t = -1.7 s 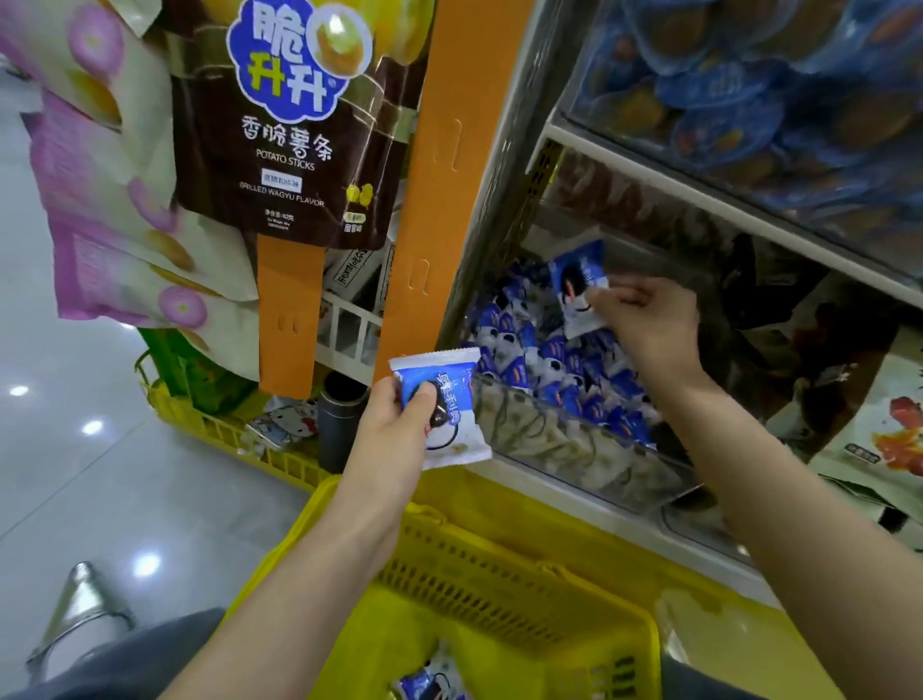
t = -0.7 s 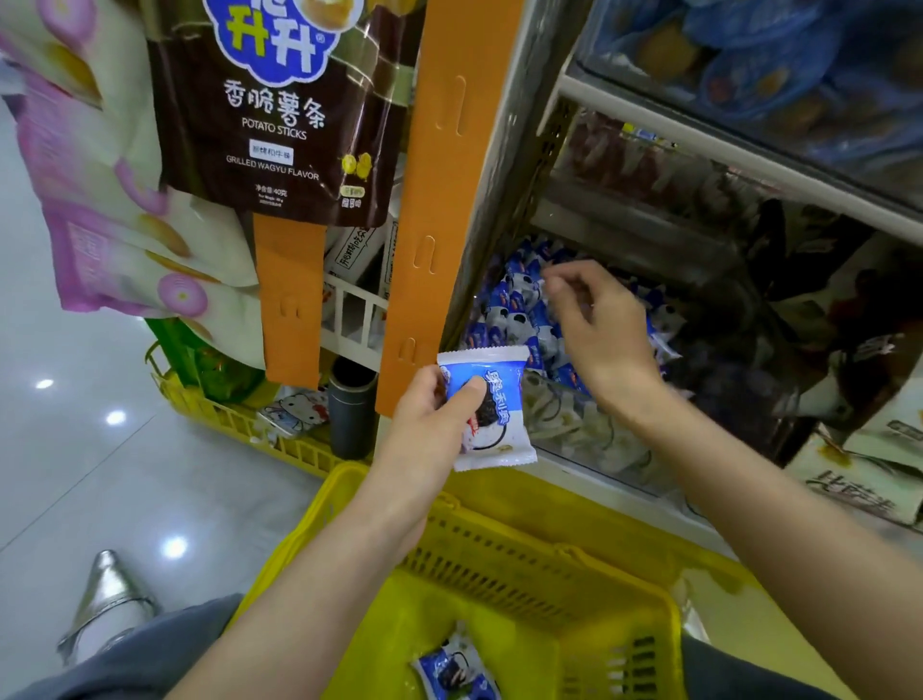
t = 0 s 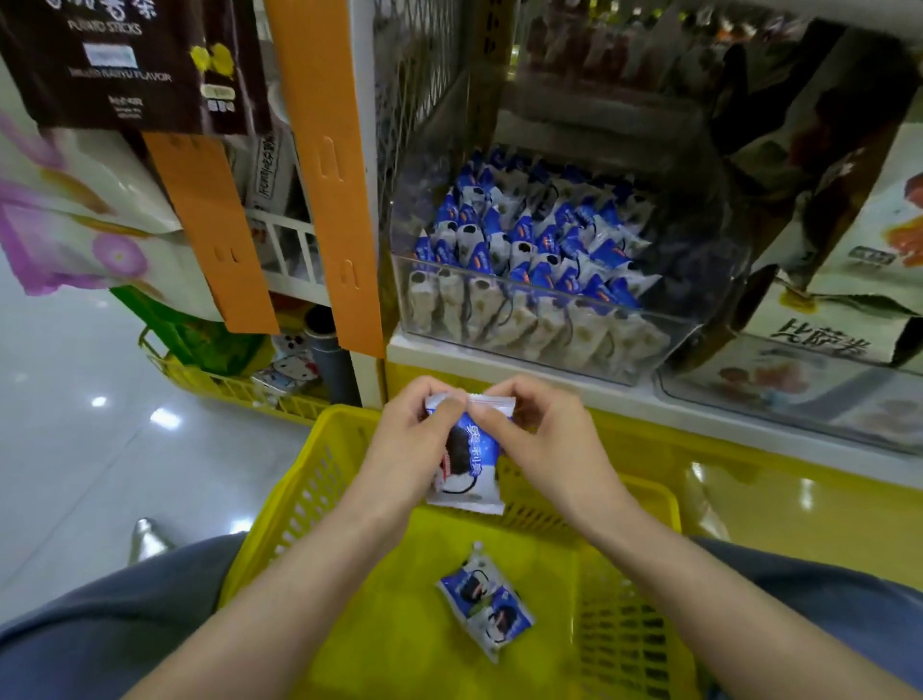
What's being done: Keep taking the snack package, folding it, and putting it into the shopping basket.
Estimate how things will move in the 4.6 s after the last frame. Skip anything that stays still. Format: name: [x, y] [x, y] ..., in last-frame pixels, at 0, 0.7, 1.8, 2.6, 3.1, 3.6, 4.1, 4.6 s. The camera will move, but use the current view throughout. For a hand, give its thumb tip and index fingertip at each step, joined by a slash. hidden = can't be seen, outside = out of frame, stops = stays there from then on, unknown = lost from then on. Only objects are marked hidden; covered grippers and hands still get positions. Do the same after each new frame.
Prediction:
blue and white cookie packet: [467, 453] [462, 430] [482, 408] [499, 416] [488, 434] [474, 458] [483, 440] [465, 409]
left hand: [459, 394]/[464, 412] [430, 403]/[441, 402] [435, 383]/[467, 409] [494, 437]/[496, 395] [467, 437]/[472, 400] [456, 428]/[448, 430] [451, 392]/[483, 429] [429, 371]/[467, 392]
right hand: [465, 402]/[470, 412] [476, 449]/[482, 436] [503, 416]/[507, 411] [493, 418]/[487, 412] [468, 449]/[490, 436] [452, 477]/[485, 460] [450, 468]/[500, 430] [487, 415]/[482, 401]

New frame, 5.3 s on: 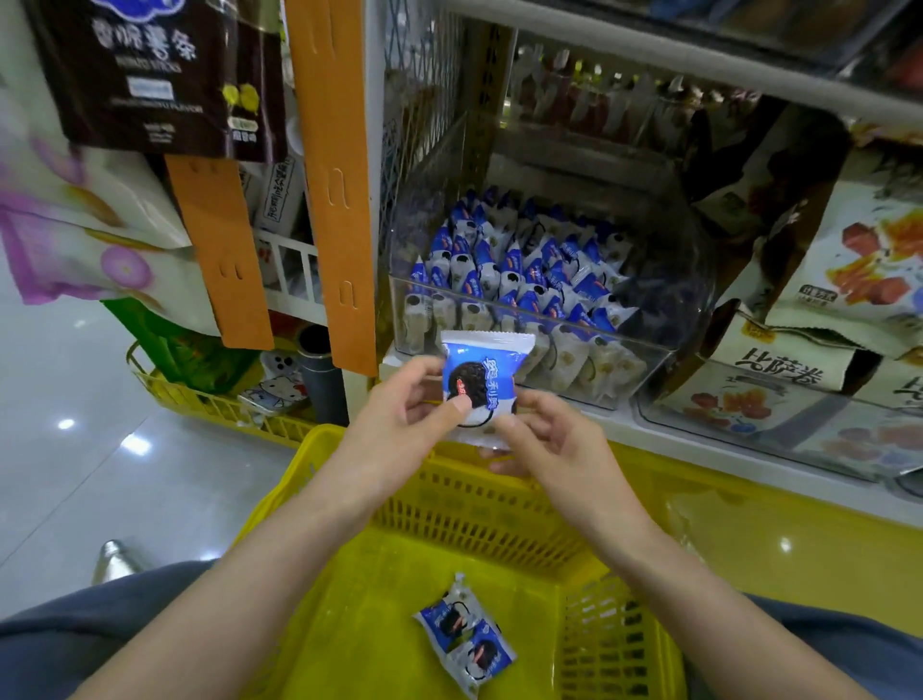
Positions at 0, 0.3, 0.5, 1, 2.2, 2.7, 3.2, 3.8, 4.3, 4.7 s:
blue and white cookie packet: [483, 382] [461, 330] [425, 273] [424, 249] [479, 307] [551, 199] [524, 235] hidden hidden hidden
blue and white cookie packet: hidden hidden hidden hidden [420, 317] [417, 293] [430, 287] [448, 298] [459, 364] [476, 426]
left hand: [471, 395]/[473, 366] [468, 342]/[474, 315] [439, 285]/[438, 255] [438, 257]/[435, 238] [448, 304]/[457, 298] [400, 269]/[405, 268] [414, 261]/[420, 263] [432, 271]/[436, 268] [458, 338]/[462, 325] [471, 380]/[478, 379]
right hand: [490, 421]/[484, 395] [512, 321]/[507, 308] [534, 229]/[537, 212] [533, 239]/[551, 250] [492, 242]/[443, 279] [549, 174]/[549, 197] [524, 245]/[541, 231] [487, 211]/[511, 242] [464, 313]/[453, 305] [482, 376]/[480, 386]

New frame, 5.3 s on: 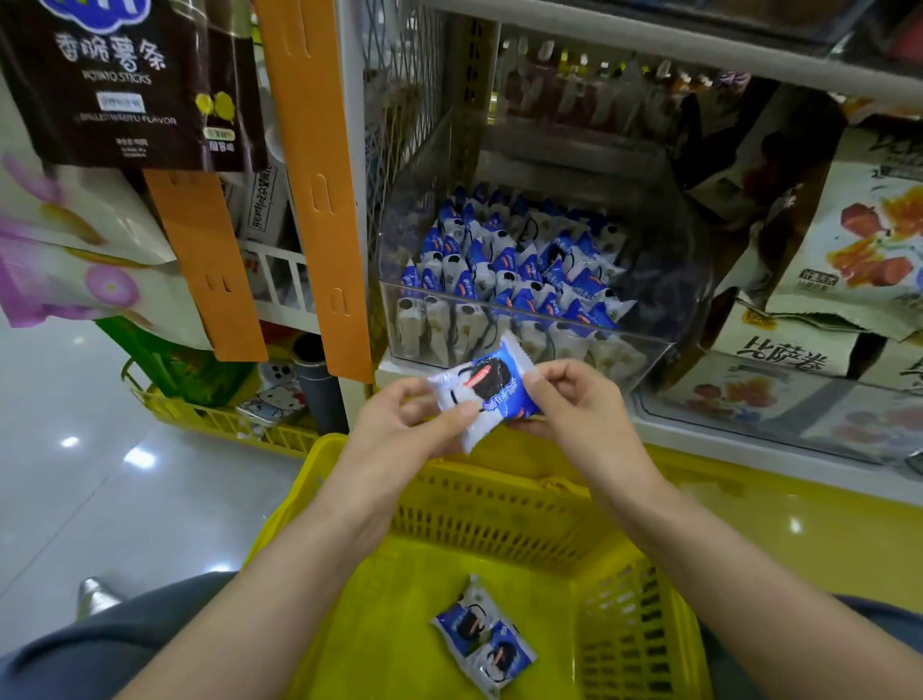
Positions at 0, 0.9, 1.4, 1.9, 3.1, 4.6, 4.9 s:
blue and white cookie packet: [486, 390] [466, 463] [468, 385] [479, 393] [470, 437] [504, 306] [559, 168]
left hand: [476, 403]/[462, 381] [463, 399]/[473, 424] [434, 374]/[468, 404] [459, 387]/[480, 375] [458, 399]/[454, 391] [435, 284]/[452, 297] [466, 282]/[459, 295]
right hand: [523, 370]/[520, 378] [469, 415]/[467, 418] [495, 390]/[493, 388] [492, 389]/[466, 390] [456, 449]/[461, 411] [526, 298]/[510, 293] [567, 170]/[571, 181]

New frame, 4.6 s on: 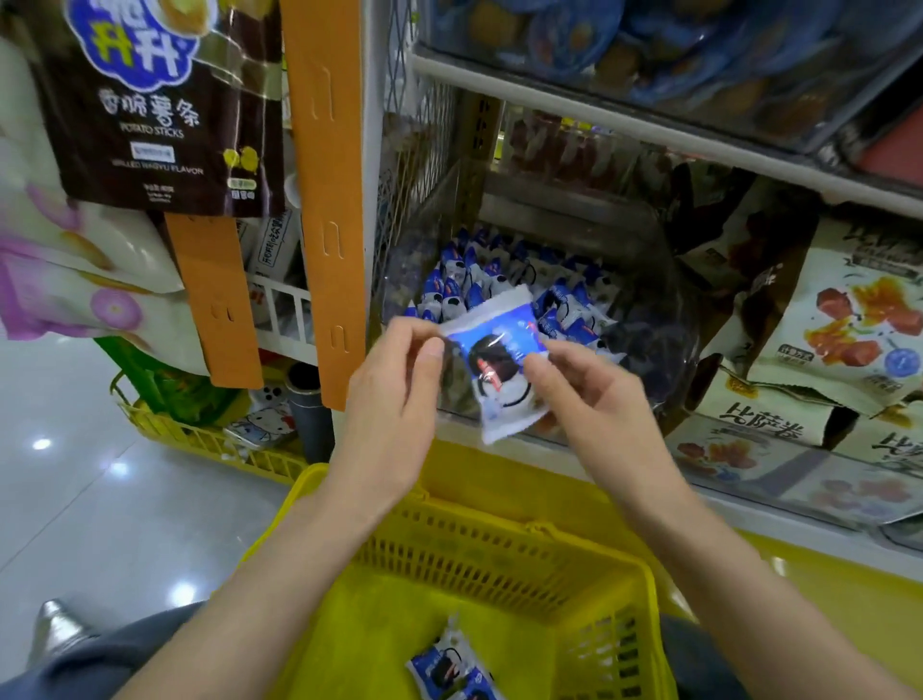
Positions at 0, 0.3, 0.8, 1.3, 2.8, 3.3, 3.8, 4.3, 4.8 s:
blue and white cookie packet: [500, 362] [559, 227] [532, 270] hidden hidden hidden hidden hidden hidden
blue and white cookie packet: hidden hidden hidden hidden [452, 558] [458, 539] [438, 546] [450, 581] [431, 515]
left hand: [436, 336]/[451, 348] [465, 332]/[458, 341] [461, 334]/[456, 357] [462, 330]/[458, 355] [445, 496]/[442, 523] [465, 522]/[449, 508] [407, 505]/[411, 527] [449, 523]/[442, 549] [415, 471]/[454, 497]
right hand: [522, 357]/[507, 350] [566, 229]/[569, 239] [527, 284]/[539, 283] [550, 247]/[554, 263] [454, 506]/[453, 515] [478, 492]/[477, 502] [439, 575]/[446, 529] [447, 539]/[451, 537] [452, 552]/[450, 549]

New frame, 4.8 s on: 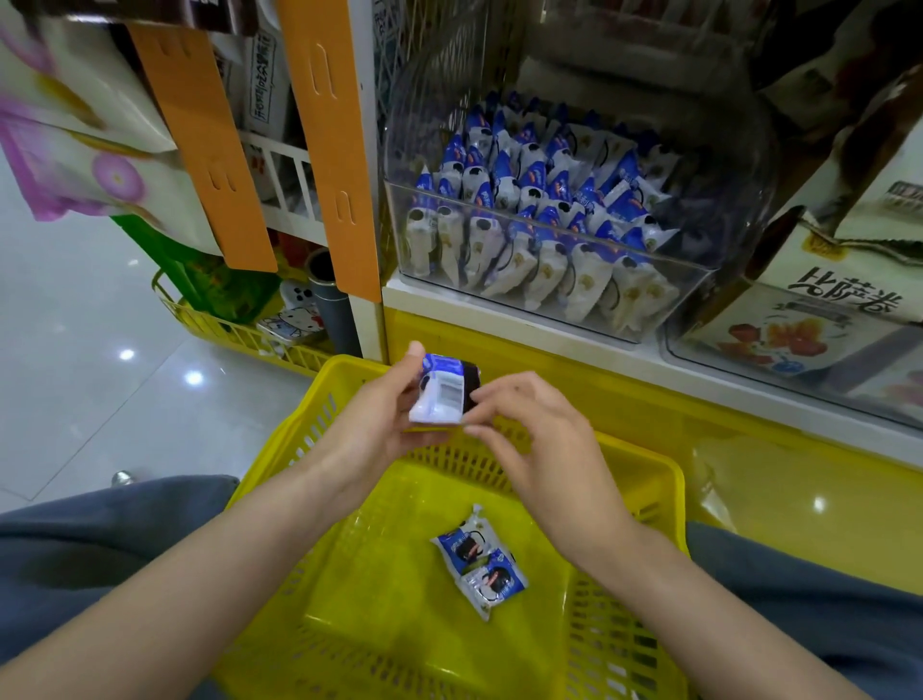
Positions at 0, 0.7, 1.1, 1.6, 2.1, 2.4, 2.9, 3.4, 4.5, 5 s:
blue and white cookie packet: [443, 391] [487, 397] [483, 410] [471, 423] [502, 385] [474, 368] [485, 333] [604, 111] hidden hidden
left hand: [426, 348]/[470, 378] [494, 421]/[483, 376] [464, 403]/[469, 386] [460, 387]/[458, 399] [503, 392]/[512, 367] [462, 342]/[485, 339] [476, 288]/[487, 297] [492, 197]/[484, 195] [481, 201]/[473, 220] [485, 195]/[484, 205]
right hand: [462, 426]/[460, 423] [476, 396]/[485, 390] [459, 415]/[485, 388] [453, 426]/[472, 390] [472, 411]/[517, 354] [458, 401]/[482, 351] [501, 350]/[494, 316] [611, 96]/[629, 92] [623, 150]/[637, 158] [633, 111]/[636, 133]

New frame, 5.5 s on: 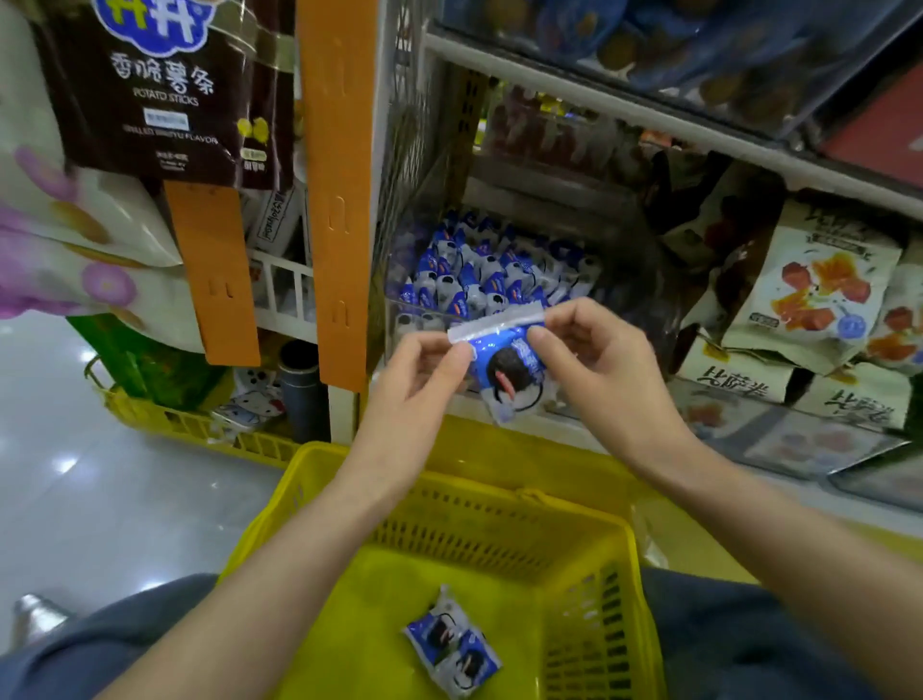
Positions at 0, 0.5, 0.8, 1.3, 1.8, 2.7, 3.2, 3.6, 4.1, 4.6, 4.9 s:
blue and white cookie packet: [505, 361] [484, 528] [485, 542] [474, 499] [477, 502] [470, 537] [477, 466] [472, 457] [497, 481] [474, 500] [470, 505]
left hand: [464, 343]/[473, 346] [483, 472]/[474, 501] [479, 483]/[475, 512] [448, 467]/[449, 466] [445, 467]/[458, 474] [464, 479]/[477, 495] [441, 447]/[478, 472] [453, 459]/[458, 437] [493, 498]/[492, 474] [462, 476]/[460, 465] [458, 468]/[455, 473]
right hand: [527, 328]/[527, 333] [480, 484]/[486, 493] [479, 496]/[480, 494] [483, 516]/[482, 501] [475, 522]/[475, 509] [468, 494]/[477, 500] [482, 496]/[483, 491] [504, 456]/[515, 426] [488, 473]/[497, 460] [461, 496]/[482, 472] [454, 503]/[474, 476]

